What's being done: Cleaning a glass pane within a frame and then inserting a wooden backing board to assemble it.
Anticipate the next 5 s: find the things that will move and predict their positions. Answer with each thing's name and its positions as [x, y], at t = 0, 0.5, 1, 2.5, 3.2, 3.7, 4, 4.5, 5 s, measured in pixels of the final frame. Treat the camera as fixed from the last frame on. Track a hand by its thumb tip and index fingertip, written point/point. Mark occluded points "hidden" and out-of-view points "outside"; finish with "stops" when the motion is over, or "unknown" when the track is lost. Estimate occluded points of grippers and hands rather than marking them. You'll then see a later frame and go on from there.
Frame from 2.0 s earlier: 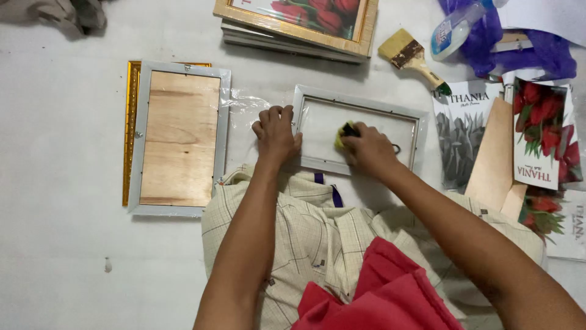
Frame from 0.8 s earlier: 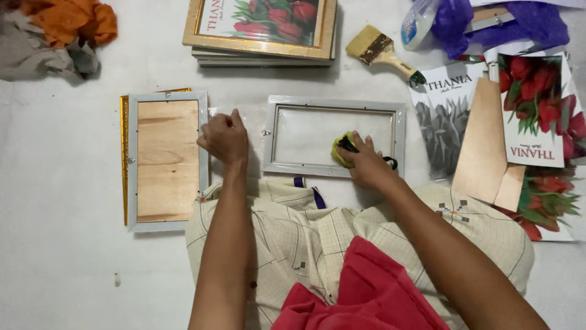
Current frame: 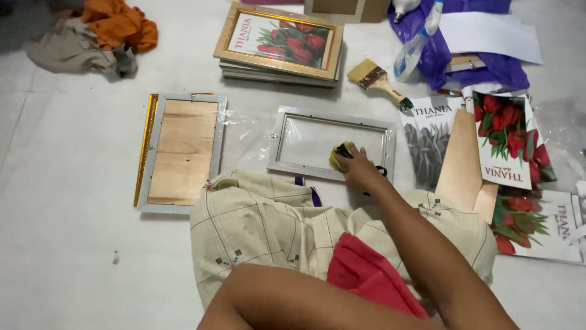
yellow and black cleaning cloth: [345, 157] [340, 152] [353, 143] [299, 129] [350, 132] [301, 143] [344, 150] [347, 152] [369, 151]
left hand: [508, 317]/[534, 298] [536, 280]/[553, 256] [290, 177]/[244, 159] [296, 171]/[245, 146] [299, 162]/[244, 145] stops
right hand: [347, 174]/[335, 157] [342, 170]/[331, 149] [351, 152]/[346, 143] [296, 139]/[296, 138] [349, 141]/[346, 136] [300, 155]/[298, 153] [343, 158]/[343, 157] [349, 158]/[350, 155] [367, 165]/[373, 163]

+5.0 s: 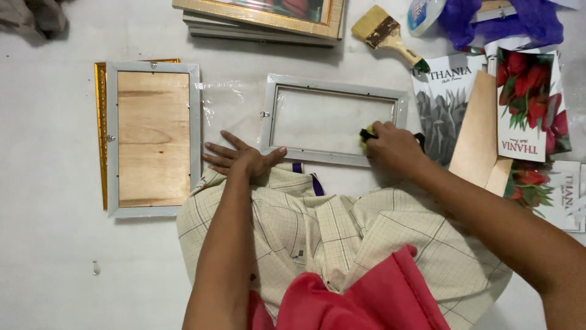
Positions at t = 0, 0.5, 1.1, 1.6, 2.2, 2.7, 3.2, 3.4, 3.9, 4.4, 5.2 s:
yellow and black cleaning cloth: [371, 138] [323, 123] [384, 119] [301, 103] [375, 111] [313, 116] [352, 128] [359, 132] [358, 133] [321, 136] [286, 122]
left hand: [286, 152]/[221, 135] [287, 152]/[223, 136] [285, 150]/[221, 136] [287, 157]/[221, 138] [284, 151]/[218, 134] [284, 153]/[218, 136] [274, 140]/[219, 129] [275, 135]/[237, 122] [282, 144]/[265, 87] [271, 135]/[254, 89] [268, 129]/[256, 88]
right hand: [368, 155]/[374, 152] [317, 132]/[321, 131] [378, 124]/[381, 126] [297, 115]/[298, 108] [371, 121]/[374, 116] [311, 128]/[308, 120] [350, 137]/[348, 135] [358, 142]/[355, 139] [359, 145]/[353, 139] [321, 148]/[316, 140] [290, 134]/[287, 130]

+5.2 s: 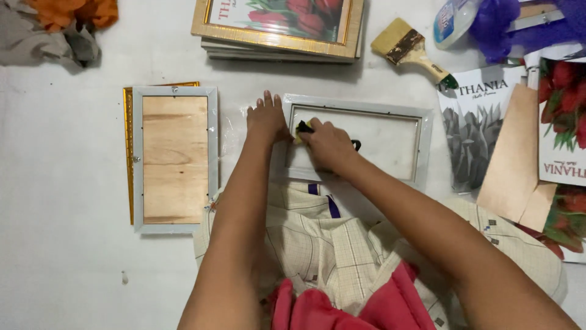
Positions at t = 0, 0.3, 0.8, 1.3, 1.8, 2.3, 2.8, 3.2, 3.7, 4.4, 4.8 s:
yellow and black cleaning cloth: [305, 131] [299, 111] [300, 116] [370, 122] [334, 138] [362, 145] [388, 152] [392, 164] [401, 144] [382, 124] [379, 154]
left hand: [287, 138]/[276, 96] [283, 129]/[276, 95] [286, 134]/[275, 97] [288, 138]/[273, 96] [290, 135]/[274, 95] [286, 134]/[270, 94] [284, 137]/[269, 94] [282, 138]/[264, 90] [381, 137]/[350, 100] [381, 132]/[388, 124] [380, 166]/[380, 156]
right hand: [309, 143]/[307, 139] [302, 125]/[305, 124] [301, 128]/[306, 126] [369, 137]/[373, 131] [336, 151]/[339, 150] [367, 159]/[370, 155] [389, 165]/[389, 166] [382, 155]/[378, 149] [409, 146]/[403, 114] [420, 128]/[415, 116] [414, 138]/[406, 129]

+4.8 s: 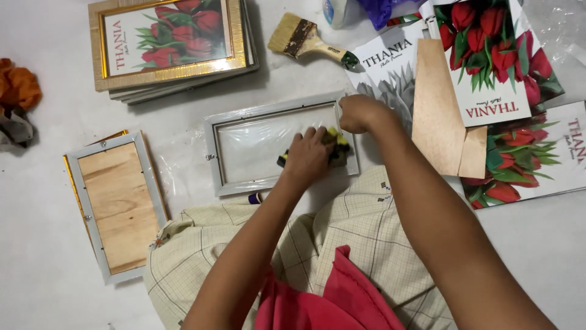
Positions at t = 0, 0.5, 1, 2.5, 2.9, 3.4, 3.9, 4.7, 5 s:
yellow and black cleaning cloth: [328, 146] [317, 134] [308, 150] [285, 152] [265, 131] [267, 166] [254, 131] [234, 141] [231, 140]
left hand: [330, 157]/[330, 147] [320, 140]/[320, 133] [310, 154]/[311, 145] [286, 155]/[287, 148] [269, 134]/[271, 129] [268, 166]/[272, 160] [258, 128]/[260, 126] [241, 137]/[242, 132] [238, 132]/[238, 128]
right hand: [349, 122]/[347, 114] [346, 127]/[341, 120] [341, 132]/[339, 127] [313, 144]/[313, 136] [310, 151]/[307, 136] [308, 159]/[309, 126] [311, 152]/[307, 133] [311, 154]/[310, 126] [313, 152]/[310, 132]

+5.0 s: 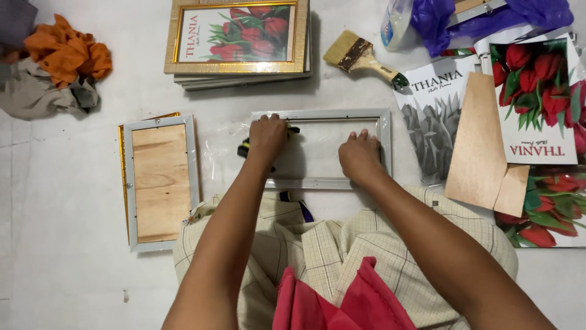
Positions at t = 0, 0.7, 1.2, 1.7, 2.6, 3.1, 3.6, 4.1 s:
yellow and black cleaning cloth: [272, 139] [245, 151] [244, 158] [276, 158] [277, 171] [294, 135] [311, 173] [317, 137]
left hand: [280, 133]/[280, 129] [273, 139]/[270, 136] [273, 145]/[272, 141] [285, 156]/[282, 153] [303, 165]/[301, 161] [308, 126]/[306, 125] [323, 167]/[321, 163] [328, 130]/[325, 128]
right hand: [353, 164]/[352, 143] [355, 157]/[355, 135] [353, 162]/[354, 137] [358, 161]/[357, 140] [356, 157]/[357, 132] [356, 156]/[357, 133] [356, 161]/[358, 134] [367, 154]/[365, 155]

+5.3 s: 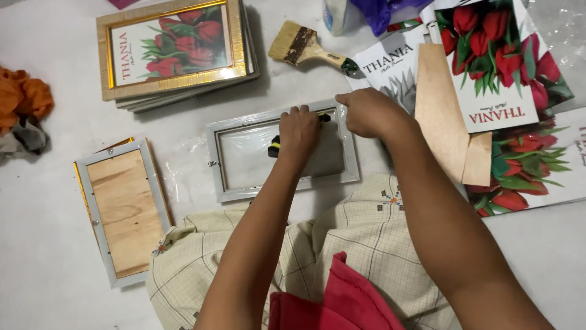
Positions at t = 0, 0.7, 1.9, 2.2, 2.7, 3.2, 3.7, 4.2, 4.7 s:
yellow and black cleaning cloth: [289, 136] [315, 147] [307, 131] [306, 142] [301, 173] [290, 144] [304, 158] [308, 156] [312, 136]
left hand: [312, 125]/[311, 122] [323, 146]/[321, 139] [319, 128]/[317, 120] [319, 136]/[318, 131] [313, 167]/[312, 161] [305, 134]/[302, 128] [312, 172]/[304, 155] [267, 181]/[251, 159] [233, 194]/[183, 191]
right hand: [358, 114]/[340, 104] [355, 111]/[340, 104] [348, 121]/[332, 110] [346, 123]/[330, 112] [329, 149]/[330, 146] [330, 153]/[330, 151] [318, 166]/[327, 165] [303, 150]/[301, 135] [313, 151]/[303, 125]

